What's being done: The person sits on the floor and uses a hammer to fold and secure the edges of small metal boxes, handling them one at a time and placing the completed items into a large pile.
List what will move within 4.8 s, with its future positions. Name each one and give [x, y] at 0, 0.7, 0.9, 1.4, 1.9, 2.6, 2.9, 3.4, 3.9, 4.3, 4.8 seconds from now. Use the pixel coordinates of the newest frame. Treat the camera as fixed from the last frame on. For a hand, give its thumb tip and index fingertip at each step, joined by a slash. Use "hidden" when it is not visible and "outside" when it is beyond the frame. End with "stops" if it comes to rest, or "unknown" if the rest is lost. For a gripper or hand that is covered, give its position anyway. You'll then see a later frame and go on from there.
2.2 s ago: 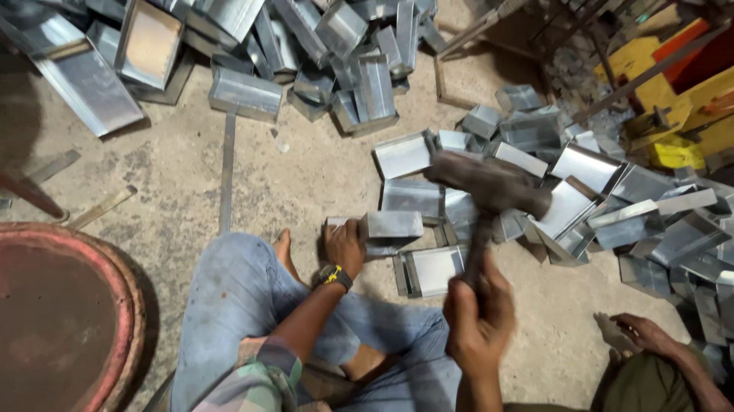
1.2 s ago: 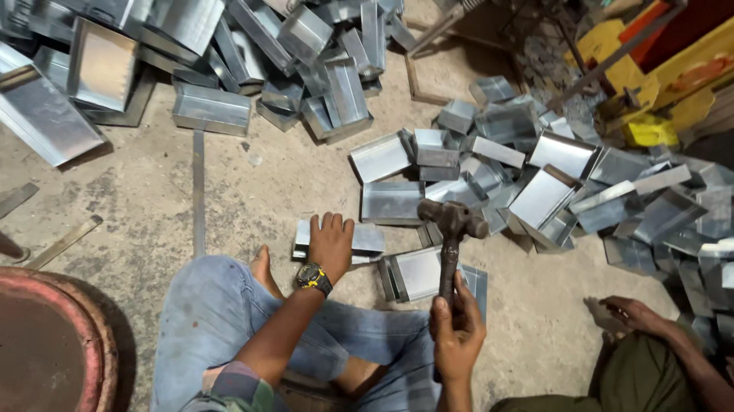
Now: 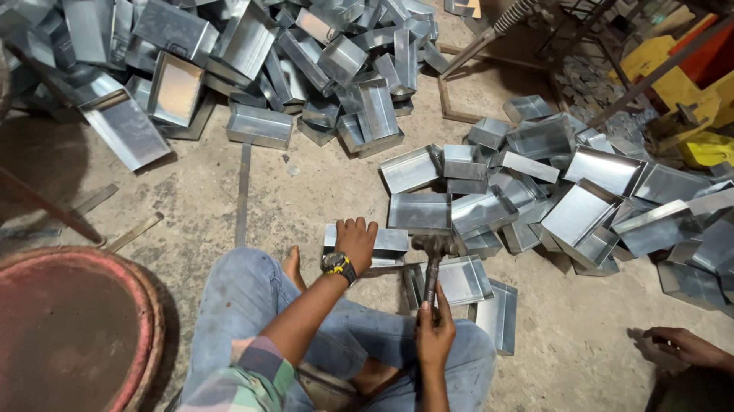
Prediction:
hammer: [432, 270] [452, 290] [450, 289] [448, 287] [462, 290] [488, 301] [471, 289] [467, 271] [431, 269] [443, 267] [457, 266]
small sheet-metal box: [366, 244] outside hidden hidden hidden hidden hidden hidden hidden hidden hidden
small sheet-metal box: [456, 280] [456, 280] [456, 280] [456, 280] [456, 280] [432, 274] [366, 250] [371, 243] [377, 234] [373, 238] [370, 258]
left hand: [363, 247]/[369, 231] [272, 65]/[276, 67] [334, 210]/[324, 213] [341, 224]/[337, 225] [386, 258]/[380, 236] [422, 254]/[413, 254] [338, 279]/[339, 273] [390, 242]/[370, 208] [381, 235]/[366, 202] [376, 240]/[365, 206] [372, 268]/[363, 227]
right hand: [424, 307]/[438, 287] [433, 313]/[454, 297] [431, 312]/[454, 296] [430, 313]/[448, 298] [440, 308]/[463, 298] [457, 317]/[488, 309] [445, 313]/[470, 299] [446, 304]/[481, 288] [422, 302]/[435, 282] [429, 297]/[443, 281] [437, 299]/[455, 283]

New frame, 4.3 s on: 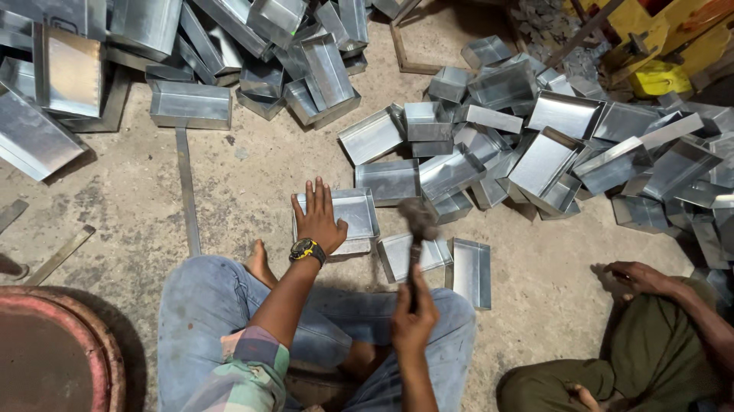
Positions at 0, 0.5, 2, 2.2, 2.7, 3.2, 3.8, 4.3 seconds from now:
hammer: [416, 247] [431, 246] [408, 240] [432, 245] [406, 243] [426, 242] [426, 250] [459, 259]
small sheet-metal box: [337, 216] [336, 239] [338, 208] [338, 232] [332, 231] [331, 230] [329, 228] [358, 222]
left hand: [341, 219]/[324, 183] [340, 251]/[324, 207] [351, 222]/[330, 177] [350, 249]/[330, 203] [327, 220]/[328, 206] [332, 233]/[332, 212] [334, 233]/[329, 212] [319, 238]/[310, 218]
right hand: [404, 282]/[417, 263] [413, 284]/[430, 264] [402, 276]/[413, 255] [417, 281]/[433, 260] [401, 275]/[412, 254] [416, 280]/[434, 256] [413, 287]/[429, 265] [430, 297]/[459, 274]

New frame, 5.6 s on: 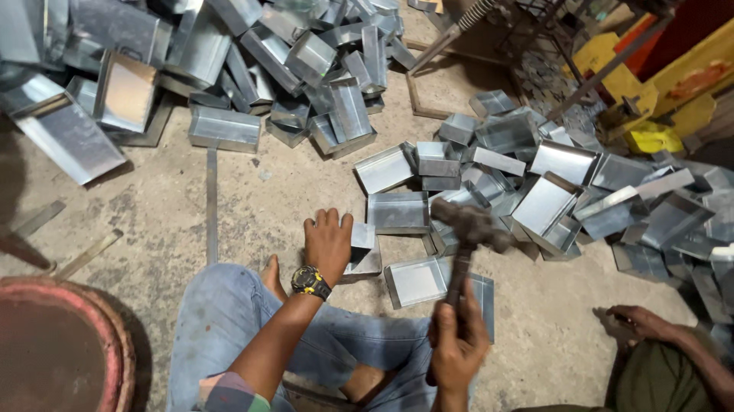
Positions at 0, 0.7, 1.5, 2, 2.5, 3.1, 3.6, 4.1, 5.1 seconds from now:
hammer: [461, 263] [451, 255] [468, 267] [429, 250] [390, 267] [429, 236] [383, 249] [431, 262] [427, 275]
small sheet-metal box: [350, 243] [351, 236] [358, 235] [337, 246] [337, 246] [383, 244] [380, 244] [346, 249] [337, 250]
left hand: [343, 231]/[345, 225] [342, 233]/[345, 222] [331, 242]/[334, 227] [335, 242]/[339, 233] [336, 243]/[340, 233] [349, 259]/[346, 241] [350, 261]/[345, 244] [352, 249]/[354, 234] [311, 261]/[305, 272]
right hand: [445, 311]/[466, 284] [433, 291]/[451, 266] [449, 306]/[475, 278] [415, 275]/[420, 265] [393, 302]/[404, 281] [415, 285]/[428, 260] [383, 289]/[392, 261] [422, 299]/[437, 277] [416, 305]/[430, 287]

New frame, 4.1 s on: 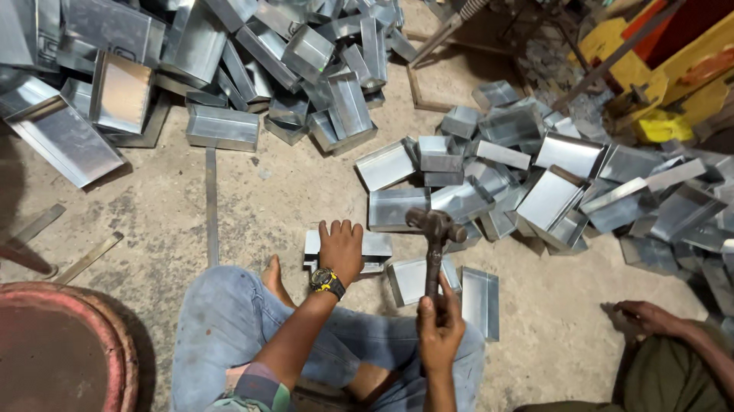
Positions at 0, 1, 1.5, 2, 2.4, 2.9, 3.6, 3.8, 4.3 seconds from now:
hammer: [434, 261] [430, 273] [450, 277] [472, 292] [462, 295] [410, 274] [419, 264] [396, 274] [393, 253]
small sheet-metal box: [420, 279] [420, 279] [420, 279] [419, 274] [397, 255] [350, 249] [351, 235] [347, 243] [347, 257]
left hand: [354, 247]/[356, 232] [314, 259]/[308, 269] [353, 165]/[349, 150] [406, 307]/[405, 303] [359, 290]/[366, 283] [359, 248]/[339, 223] [358, 244]/[346, 208] [358, 254]/[345, 214] [357, 276]/[347, 228]
right hand: [424, 299]/[439, 276] [419, 304]/[433, 285] [433, 304]/[450, 287] [449, 315]/[473, 304] [435, 316]/[454, 305] [412, 301]/[414, 283] [411, 293]/[422, 283] [396, 287]/[407, 274] [395, 268]/[408, 251]

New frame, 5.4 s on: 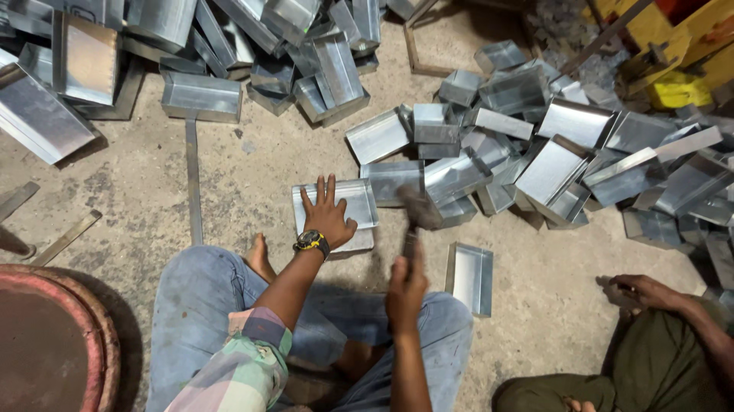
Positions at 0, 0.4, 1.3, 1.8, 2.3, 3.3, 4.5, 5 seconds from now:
hammer: [412, 237] [413, 242] [405, 238] [508, 275] [425, 241] [385, 247] [413, 227] [527, 263]
small sheet-metal box: [336, 207] [336, 210] [335, 239] [333, 230] [333, 224] [348, 224] [339, 224] [327, 222]
left hand: [350, 223]/[341, 200] [351, 225]/[342, 207] [335, 216]/[338, 205] [342, 240]/[337, 217] [340, 233]/[338, 214] [320, 244]/[310, 224] [327, 210]/[334, 185] [334, 225]/[331, 208]
right hand: [398, 256]/[408, 241] [400, 267]/[415, 249] [400, 262]/[409, 247] [471, 291]/[476, 252] [417, 273]/[410, 264] [373, 273]/[369, 262] [414, 256]/[413, 254] [512, 291]/[498, 261]

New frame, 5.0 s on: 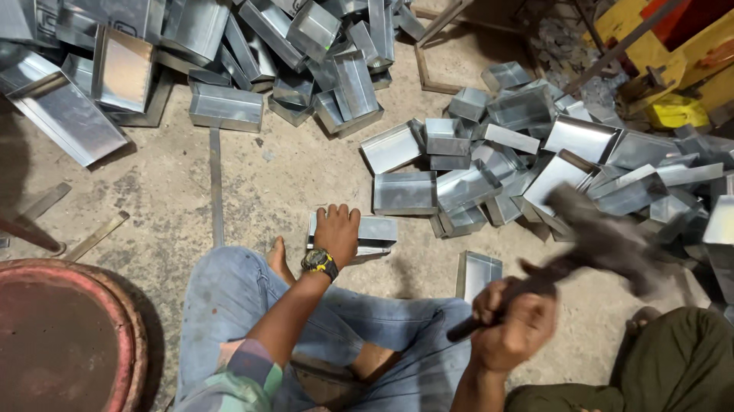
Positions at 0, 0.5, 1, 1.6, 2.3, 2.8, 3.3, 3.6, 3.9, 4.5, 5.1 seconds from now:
hammer: [550, 272] [433, 238] [422, 252] [455, 259] [409, 267] [372, 256] [528, 266] [424, 227] [445, 231] [461, 239] [430, 257]
small sheet-metal box: [353, 231] [355, 234] [354, 235] [354, 237] [374, 235] [376, 229] [362, 221] [363, 220] [365, 224] [340, 236] [342, 250]
left hand: [356, 236]/[354, 219] [352, 239]/[355, 223] [351, 235]/[354, 222] [347, 236]/[350, 216] [336, 249]/[327, 227] [337, 246]/[329, 226] [355, 216]/[356, 207] [357, 221]/[356, 205] [357, 223]/[358, 207] [337, 233]/[340, 222] [337, 246]/[330, 231]
right hand: [537, 297]/[521, 270] [432, 263]/[432, 262] [420, 278]/[423, 270] [449, 287]/[442, 273] [394, 287]/[389, 283] [368, 281]/[370, 284] [504, 294]/[485, 277] [429, 254]/[434, 256] [442, 254]/[446, 241] [458, 268]/[451, 261] [425, 279]/[421, 277]

